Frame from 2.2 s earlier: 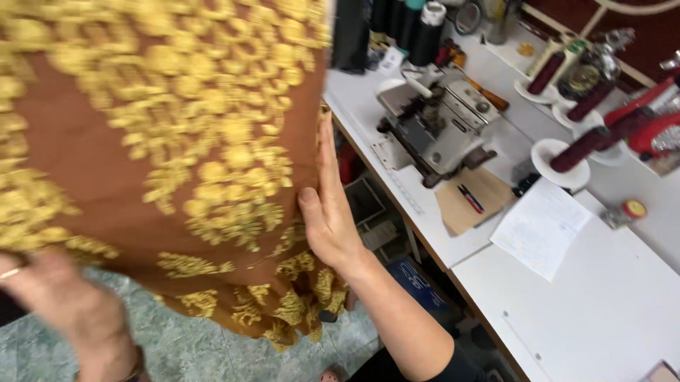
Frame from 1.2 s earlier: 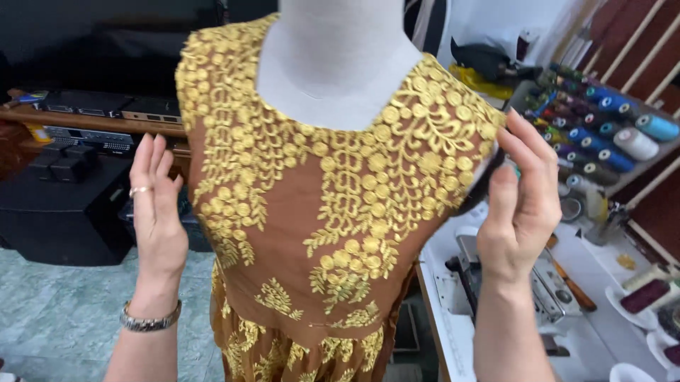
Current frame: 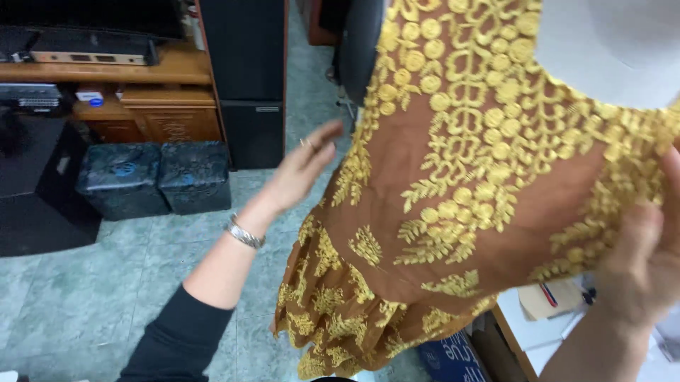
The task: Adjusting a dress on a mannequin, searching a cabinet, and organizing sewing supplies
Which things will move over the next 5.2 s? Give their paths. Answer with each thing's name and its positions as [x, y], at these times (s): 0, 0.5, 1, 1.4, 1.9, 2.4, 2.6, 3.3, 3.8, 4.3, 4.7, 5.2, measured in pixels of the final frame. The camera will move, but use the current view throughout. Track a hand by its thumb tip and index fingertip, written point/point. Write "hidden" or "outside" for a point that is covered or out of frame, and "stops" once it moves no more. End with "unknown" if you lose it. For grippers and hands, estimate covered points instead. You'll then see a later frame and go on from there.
brown dress with gold embroidery: [446, 212] [444, 217] [390, 236] [380, 229] [381, 249] [367, 230] [370, 227] [376, 231] [370, 219] [362, 220] [360, 216] [354, 206]
left hand: [332, 150]/[341, 124] [315, 199]/[330, 199] [305, 225]/[312, 215] [293, 231]/[296, 233] [321, 212]/[327, 200] [326, 182]/[336, 191] [333, 187]/[340, 201] [339, 183]/[343, 181] [337, 159]/[347, 164] [344, 140]/[344, 137] [347, 134]/[344, 126] [339, 139]/[342, 127]
right hand: [646, 206]/[648, 177] [508, 318]/[491, 296] [292, 232]/[300, 223] [314, 225]/[333, 227] [324, 229]/[331, 233] [300, 198]/[301, 197] [321, 181]/[324, 180] [329, 199]/[346, 198] [332, 195]/[348, 195] [331, 196]/[345, 196] [328, 192]/[343, 195] [320, 182]/[328, 183]

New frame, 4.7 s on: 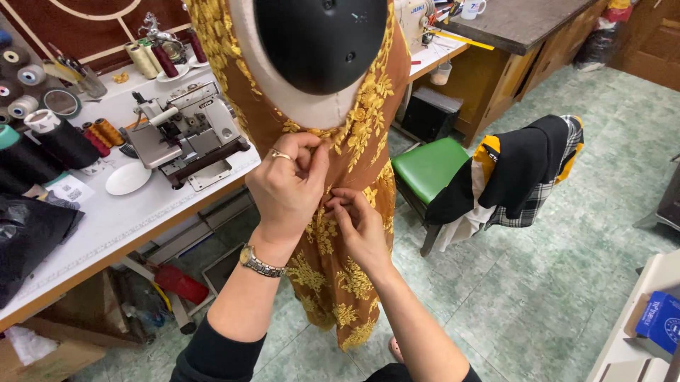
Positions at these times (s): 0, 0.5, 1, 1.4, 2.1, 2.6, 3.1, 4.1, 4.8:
brown dress with gold embroidery: [340, 175] [338, 179] [342, 183] [338, 186] [339, 189] [340, 193] [337, 195] [325, 190] [320, 182]
left hand: [322, 142]/[318, 144] [327, 153]/[313, 151] [333, 153]/[323, 152] [327, 166]/[320, 165] [333, 154]/[330, 150] [324, 150]/[327, 144] [317, 164]/[320, 159] [352, 217]/[349, 219] [326, 199]/[319, 205]
right hand: [336, 207]/[333, 191] [350, 196]/[346, 188] [352, 135]/[354, 128] [353, 136]/[354, 129] [353, 136]/[355, 133] [354, 136]/[353, 131] [349, 136]/[354, 132] [356, 132]/[362, 131] [350, 135]/[357, 127]

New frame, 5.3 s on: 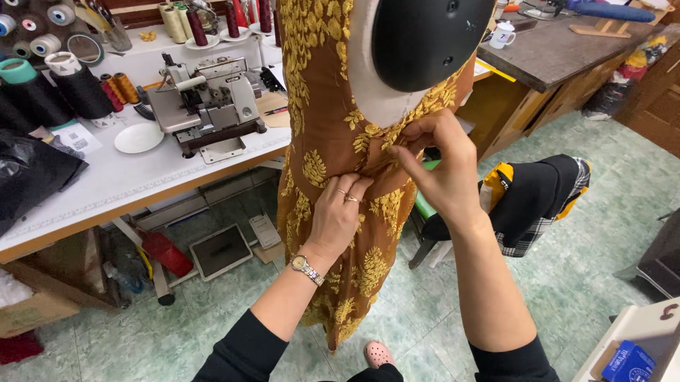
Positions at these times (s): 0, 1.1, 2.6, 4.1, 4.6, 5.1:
brown dress with gold embroidery: [356, 168] [368, 185] [374, 189] [375, 198] stops
left hand: [354, 191]/[369, 182] [378, 149]/[369, 140] [376, 147]/[368, 147] [375, 209]/[368, 206] [462, 245]/[464, 248] [534, 188]/[535, 189]
right hand: [393, 146]/[408, 132] [387, 142]/[379, 169] [403, 138]/[405, 134] [441, 160]/[440, 161] [507, 189]/[503, 194] [570, 190]/[567, 195]

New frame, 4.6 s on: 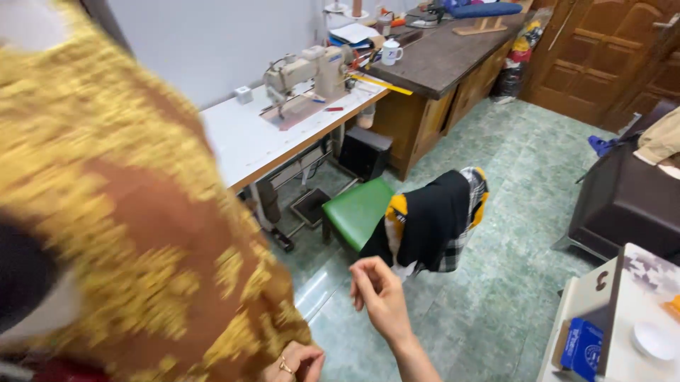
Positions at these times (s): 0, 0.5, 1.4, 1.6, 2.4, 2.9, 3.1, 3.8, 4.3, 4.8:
left hand: [321, 349]/[322, 355] [402, 242]/[403, 243] [455, 159]/[451, 158] [467, 159]/[461, 158] [429, 138]/[420, 140] [400, 113]/[392, 115] [392, 96]/[384, 99] [381, 92]/[374, 97] [389, 91]/[382, 95] [432, 97]/[423, 100]
right hand: [355, 270]/[353, 276] [446, 228]/[444, 234] [489, 155]/[487, 159] [502, 143]/[501, 148] [442, 68]/[442, 72] [375, 40]/[375, 43] [351, 30]/[351, 33] [323, 45]/[323, 46] [354, 35]/[353, 38] [428, 48]/[426, 50]

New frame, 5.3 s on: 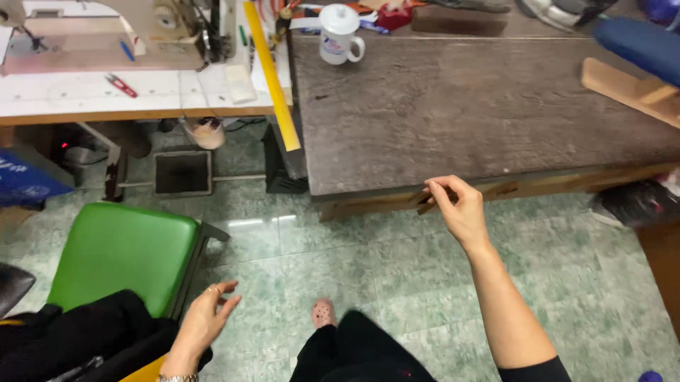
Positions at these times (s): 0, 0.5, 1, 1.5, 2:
left hand: [238, 300]/[236, 286] [320, 329]/[318, 314] [383, 270]/[379, 252] [440, 200]/[435, 168] [449, 206]/[445, 163]
right hand: [433, 186]/[427, 188] [468, 265]/[466, 266] [487, 234]/[486, 223] [497, 206]/[499, 188] [506, 195]/[506, 185]

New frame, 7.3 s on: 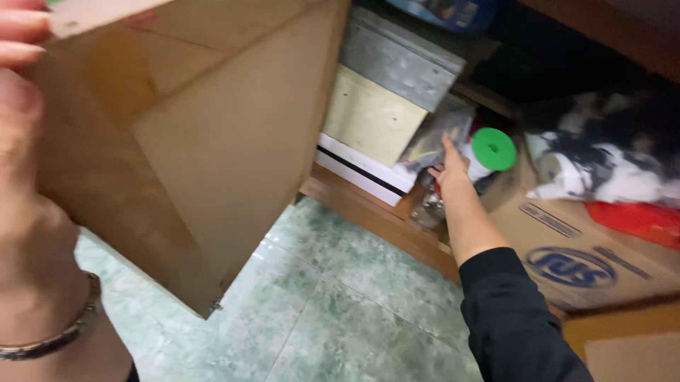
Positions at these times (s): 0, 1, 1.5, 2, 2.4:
wooden cabinet door: [197, 138] [469, 253] [490, 173] [465, 139] [452, 138]
clear plastic sewing supply box: [438, 136] outside hidden hidden hidden
left hand: outside/[45, 57] [506, 216]/[519, 189] [625, 192]/outside [589, 178]/[667, 120] [510, 189]/[547, 129]
right hand: [443, 132]/[449, 145] outside unknown

